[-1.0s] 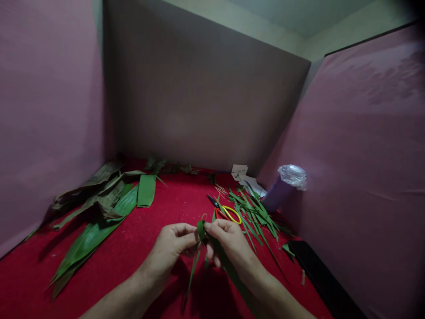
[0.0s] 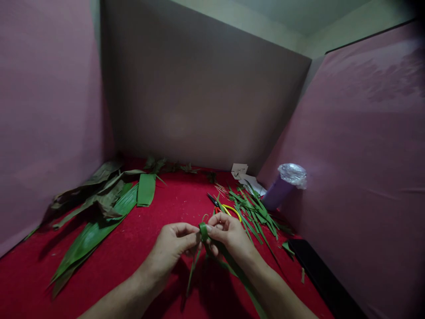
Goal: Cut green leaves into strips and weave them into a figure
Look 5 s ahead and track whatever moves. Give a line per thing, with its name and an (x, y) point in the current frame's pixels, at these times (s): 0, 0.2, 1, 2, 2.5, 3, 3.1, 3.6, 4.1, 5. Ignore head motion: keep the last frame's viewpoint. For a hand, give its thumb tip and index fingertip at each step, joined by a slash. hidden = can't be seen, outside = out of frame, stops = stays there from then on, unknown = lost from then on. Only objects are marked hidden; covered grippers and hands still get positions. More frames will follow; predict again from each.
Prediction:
partly woven green leaf figure: (203, 234) (202, 234) (200, 234) (198, 226) (202, 229) (203, 234) (203, 234) (204, 233) (207, 235) (206, 231)
right hand: (204, 225)/(211, 226) (202, 225)/(209, 228) (202, 222)/(207, 227) (202, 226)/(202, 235) (204, 223)/(206, 228) (206, 221)/(208, 217) (207, 221)/(207, 217) (211, 220)/(210, 218) (214, 218)/(213, 220) (220, 231)/(220, 216)

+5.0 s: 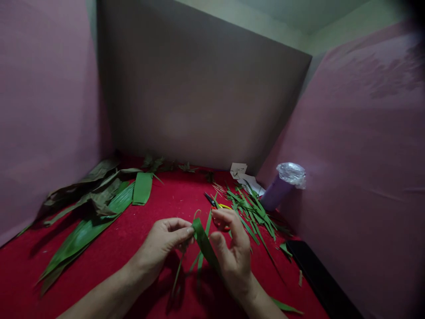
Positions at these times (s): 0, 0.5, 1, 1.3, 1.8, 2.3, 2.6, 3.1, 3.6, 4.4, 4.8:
partly woven green leaf figure: (199, 230) (199, 238) (202, 240) (201, 236) (196, 227) (192, 223) (190, 221) (191, 223) (195, 226) stops
left hand: (197, 229)/(195, 234) (201, 235)/(198, 239) (203, 240)/(201, 245) (201, 237)/(199, 240) (194, 227)/(195, 220) (188, 219)/(187, 208) (186, 218)/(184, 207) (190, 223)/(189, 217) (195, 226)/(194, 231) (194, 225)/(192, 227) (192, 224)/(190, 225)
right hand: (213, 230)/(213, 215) (211, 223)/(206, 223) (213, 220)/(210, 226) (207, 222)/(204, 229) (205, 222)/(198, 224) (203, 228)/(206, 240) (201, 234)/(207, 245) (201, 240)/(203, 235) (196, 227)/(196, 240) (196, 230)/(199, 243) (199, 235)/(204, 246)

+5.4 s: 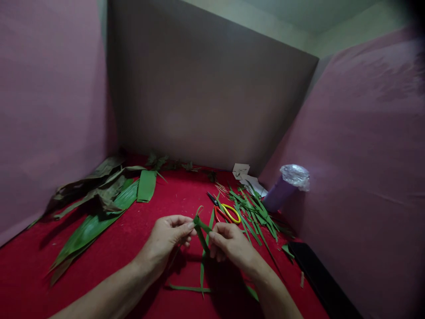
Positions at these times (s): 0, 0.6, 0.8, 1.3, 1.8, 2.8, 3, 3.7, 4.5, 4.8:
left hand: (198, 223)/(195, 226) (201, 227)/(200, 231) (202, 228)/(199, 232) (203, 230)/(199, 235) (201, 228)/(198, 233) (200, 228)/(199, 235) (202, 229)/(200, 235) (203, 230)/(201, 237) (204, 232)/(199, 232) (203, 230)/(198, 237)
right hand: (207, 233)/(211, 242) (202, 227)/(208, 234) (201, 227)/(207, 235) (203, 225)/(208, 233) (204, 225)/(210, 234) (202, 229)/(204, 236) (201, 229)/(206, 233) (203, 225)/(209, 234) (202, 226)/(208, 235) (201, 230)/(205, 237)

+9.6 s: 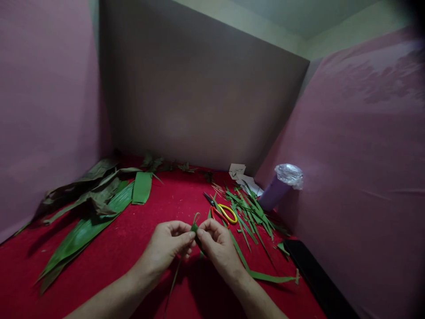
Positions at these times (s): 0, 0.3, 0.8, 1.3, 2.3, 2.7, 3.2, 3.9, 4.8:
partly woven green leaf figure: (195, 230) (195, 230) (195, 231) (195, 233) (195, 231) (196, 231) (198, 230) (209, 250) (207, 263)
left hand: (201, 232)/(194, 237) (200, 231)/(194, 237) (201, 231)/(193, 240) (201, 229)/(195, 239) (202, 233)/(194, 237) (197, 227)/(194, 232) (197, 232)/(199, 230) (197, 256)/(211, 257) (198, 266)/(209, 269)
right hand: (197, 229)/(200, 236) (198, 228)/(202, 236) (198, 230)/(202, 238) (199, 229)/(202, 237) (199, 228)/(202, 233) (204, 221)/(202, 231) (207, 234)/(204, 233) (213, 239)/(219, 234) (215, 260)/(215, 260)

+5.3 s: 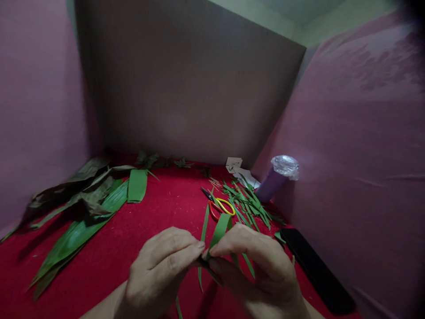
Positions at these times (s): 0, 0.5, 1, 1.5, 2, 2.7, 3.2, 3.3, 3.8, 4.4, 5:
partly woven green leaf figure: (205, 260) (203, 239) (194, 223) (194, 224) (195, 225) (195, 234) (194, 237) (194, 237) (197, 238) (202, 237) (192, 234)
left hand: (195, 259)/(208, 251) (200, 246)/(202, 250) (195, 230)/(193, 235) (196, 226)/(198, 234) (198, 229)/(198, 235) (195, 240)/(193, 246) (197, 242)/(196, 244) (195, 242)/(195, 244) (200, 243)/(197, 250) (201, 251)/(198, 256) (194, 240)/(194, 241)
right hand: (214, 259)/(209, 262) (215, 237)/(200, 232) (211, 219)/(207, 223) (200, 223)/(205, 233) (200, 225)/(206, 236) (209, 219)/(206, 219) (221, 218)/(220, 221) (226, 217)/(223, 220) (225, 224)/(226, 227) (209, 229)/(207, 226) (232, 221)/(227, 217)

